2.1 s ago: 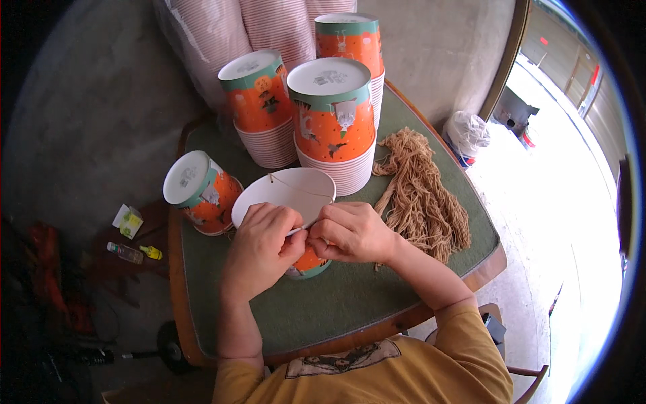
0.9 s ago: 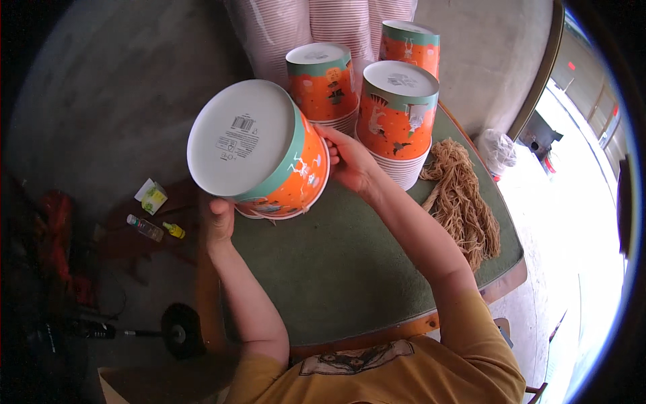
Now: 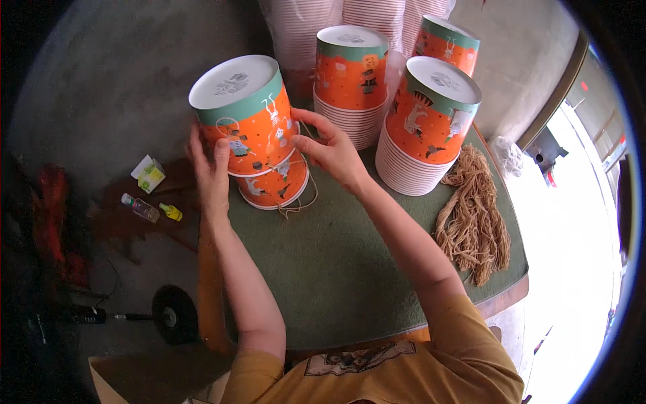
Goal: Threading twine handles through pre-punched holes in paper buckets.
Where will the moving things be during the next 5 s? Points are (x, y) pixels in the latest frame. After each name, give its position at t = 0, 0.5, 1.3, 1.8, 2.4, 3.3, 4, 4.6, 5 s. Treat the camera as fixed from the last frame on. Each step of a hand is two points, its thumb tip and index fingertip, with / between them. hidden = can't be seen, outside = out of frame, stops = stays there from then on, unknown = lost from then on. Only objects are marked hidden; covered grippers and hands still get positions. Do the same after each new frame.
orange Halloween paper bucket with twine handle: (243, 117) (255, 139) (259, 153) (261, 156) stops
orange Halloween paper bucket: (430, 111) (430, 111) (430, 111) (430, 111) (430, 111) (434, 109) (516, 134) (365, 197) (357, 194)
left hand: (222, 138)/(197, 120) (234, 159)/(213, 138) (248, 177)/(222, 151) (248, 182)/(226, 153) (214, 168)/(216, 151) (399, 192)/(404, 155) (386, 183)/(381, 147) (362, 244)/(350, 220) (358, 246)/(358, 225)
right hand: (294, 142)/(294, 116) (297, 158)/(298, 144) (297, 164)/(301, 158) (299, 171)/(304, 161) (331, 151)/(332, 145) (442, 99)/(449, 84) (575, 189)/(579, 177) (417, 200)/(416, 195) (404, 211)/(402, 199)

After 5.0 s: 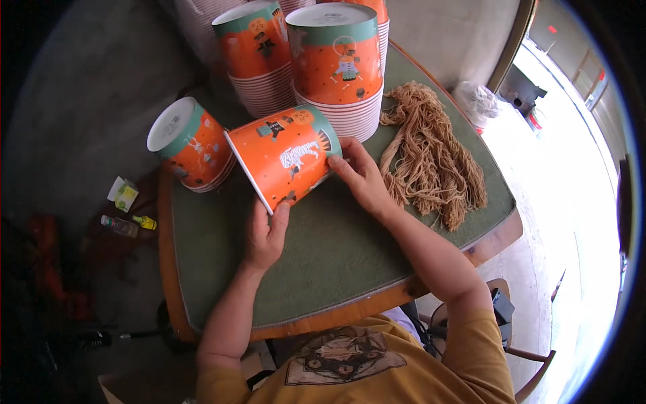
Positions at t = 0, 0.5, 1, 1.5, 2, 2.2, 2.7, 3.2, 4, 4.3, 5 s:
orange Halloween paper bucket: (284, 157) (276, 166) (283, 171) (304, 163) (277, 163) (274, 166) (290, 155) (280, 161) (289, 151) (271, 154) (270, 169)
left hand: (286, 207)/(282, 186) (252, 198)/(251, 180) (275, 213)/(274, 197) (270, 218)/(272, 199) (241, 196)/(240, 181) (229, 195)/(234, 173) (245, 203)/(254, 186) (232, 192)/(237, 170) (246, 190)/(242, 168) (221, 185)/(215, 164) (206, 184)/(208, 167)
right hand: (330, 160)/(330, 149) (321, 178)/(327, 171) (330, 164)/(338, 165) (358, 142)/(353, 147) (323, 180)/(324, 174) (317, 187)/(325, 183) (336, 163)/(337, 165) (319, 184)/(327, 184) (327, 178)/(333, 171) (312, 210)/(310, 179) (314, 222)/(299, 214)

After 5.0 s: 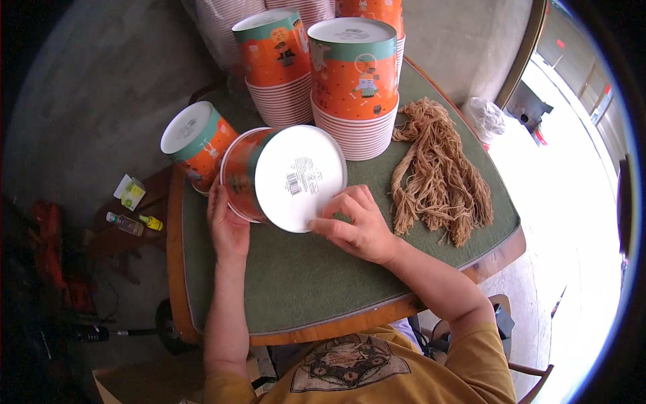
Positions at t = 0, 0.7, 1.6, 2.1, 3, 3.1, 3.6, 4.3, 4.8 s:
orange Halloween paper bucket: (283, 178) (277, 172) (303, 169) (275, 178) (292, 211) (297, 215) (287, 196) (279, 186) (301, 180)
left hand: (218, 190)/(220, 173) (229, 201)/(234, 177) (310, 233)/(318, 220) (303, 243)/(223, 200) (260, 245)/(220, 189) (255, 243)/(220, 190) (205, 248)/(220, 188) (202, 196)/(236, 173) (218, 181)/(251, 170)
right hand: (326, 233)/(312, 225) (328, 207)/(336, 196) (368, 164)/(341, 154) (337, 192)/(327, 176) (357, 167)/(329, 177) (354, 170)/(330, 182) (360, 180)/(330, 166) (335, 211)/(338, 185) (358, 182)/(343, 147)

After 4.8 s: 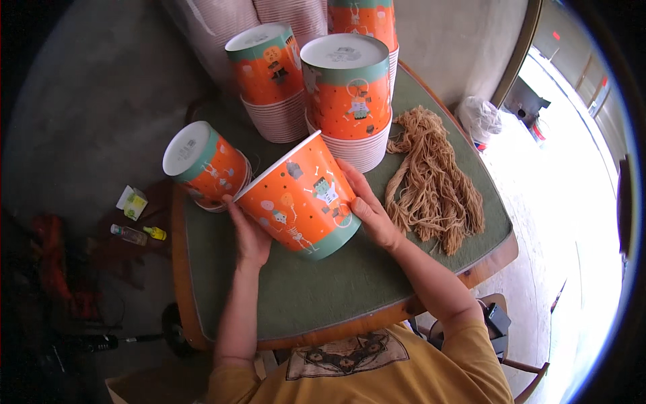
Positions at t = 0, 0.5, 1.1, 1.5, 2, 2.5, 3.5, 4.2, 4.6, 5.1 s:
orange Halloween paper bucket: (299, 197) (308, 190) (287, 192) (283, 187) (284, 185) (280, 191) stops
single strand of tan twine: hidden hidden hidden hidden hidden (368, 213) (355, 229) (358, 228) (357, 229) (367, 216)
left hand: (221, 201)/(251, 185) (260, 193)/(261, 178) (230, 198)/(235, 180) (288, 209)/(278, 207) (305, 220)/(296, 216) (308, 231)/(295, 195) (314, 259)/(307, 269) (308, 261)/(303, 263) (306, 262)/(301, 264) (291, 229)/(289, 221)
right hand: (352, 201)/(338, 164) (337, 219)/(344, 159) (333, 227)/(332, 177) (354, 195)/(351, 176) (407, 192)/(407, 186) (377, 200)/(377, 195) (317, 277)/(307, 251) (320, 264)/(320, 258) (316, 265)/(316, 258) (324, 240)/(330, 233)

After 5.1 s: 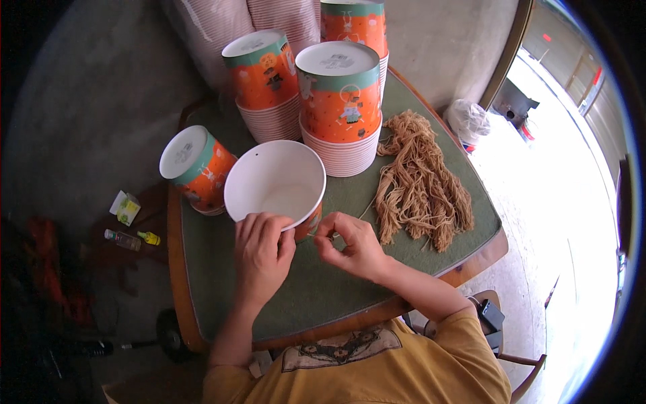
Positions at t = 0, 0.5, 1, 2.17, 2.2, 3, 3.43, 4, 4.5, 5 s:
orange Halloween paper bucket: (276, 190) (272, 177) (271, 176) (282, 193) (282, 193) (285, 196) (285, 198) (283, 203) (287, 201) (288, 200)
single strand of tan twine: (360, 216) (335, 204) (334, 202) (331, 213) (331, 214) (332, 217) (368, 207) stops
left hand: (288, 230)/(286, 221) (276, 198)/(281, 181) (281, 203)/(288, 182) (323, 217)/(320, 212) (323, 216)/(320, 212) (325, 221)/(319, 218) (318, 221)/(312, 220) (314, 213)/(313, 214) (322, 212)/(319, 209) (322, 217)/(321, 214)
right hand: (319, 240)/(325, 233) (306, 202)/(313, 195) (306, 198)/(315, 192) (333, 211)/(336, 214) (334, 210)/(336, 215) (334, 211)/(338, 218) (327, 216)/(333, 225) (326, 218)/(337, 227) (331, 227)/(338, 225) (336, 226)/(337, 223)

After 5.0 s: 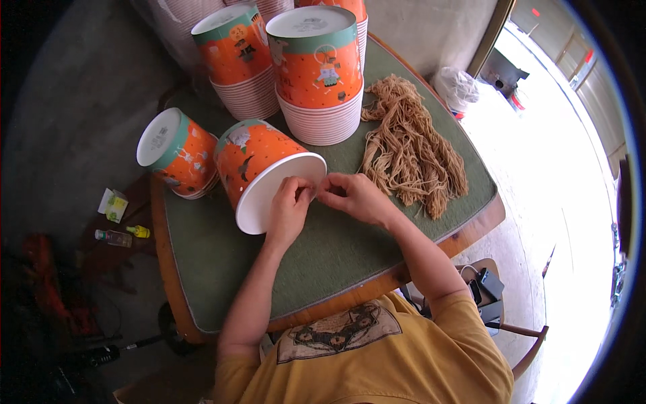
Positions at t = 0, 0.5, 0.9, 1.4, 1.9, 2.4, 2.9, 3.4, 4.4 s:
orange Halloween paper bucket: (270, 175) (276, 168) (261, 183) (233, 201) (246, 187) (248, 187) (247, 188) stops
single strand of tan twine: (356, 172) (354, 166) (348, 173) (329, 172) stops
left hand: (308, 189)/(306, 186) (315, 188)/(308, 187) (295, 207)/(290, 207) (281, 212)/(278, 211) (288, 203)/(285, 203) (287, 201)/(288, 203) (284, 202)/(288, 203) (283, 204)/(286, 203) (283, 205)/(281, 202)
right hand: (322, 197)/(323, 194) (319, 187)/(314, 194) (302, 195)/(294, 202) (276, 196)/(278, 199) (279, 184)/(279, 181) (302, 208)/(297, 196) (299, 210)/(294, 196) (301, 213)/(297, 208) (298, 206)/(292, 200)

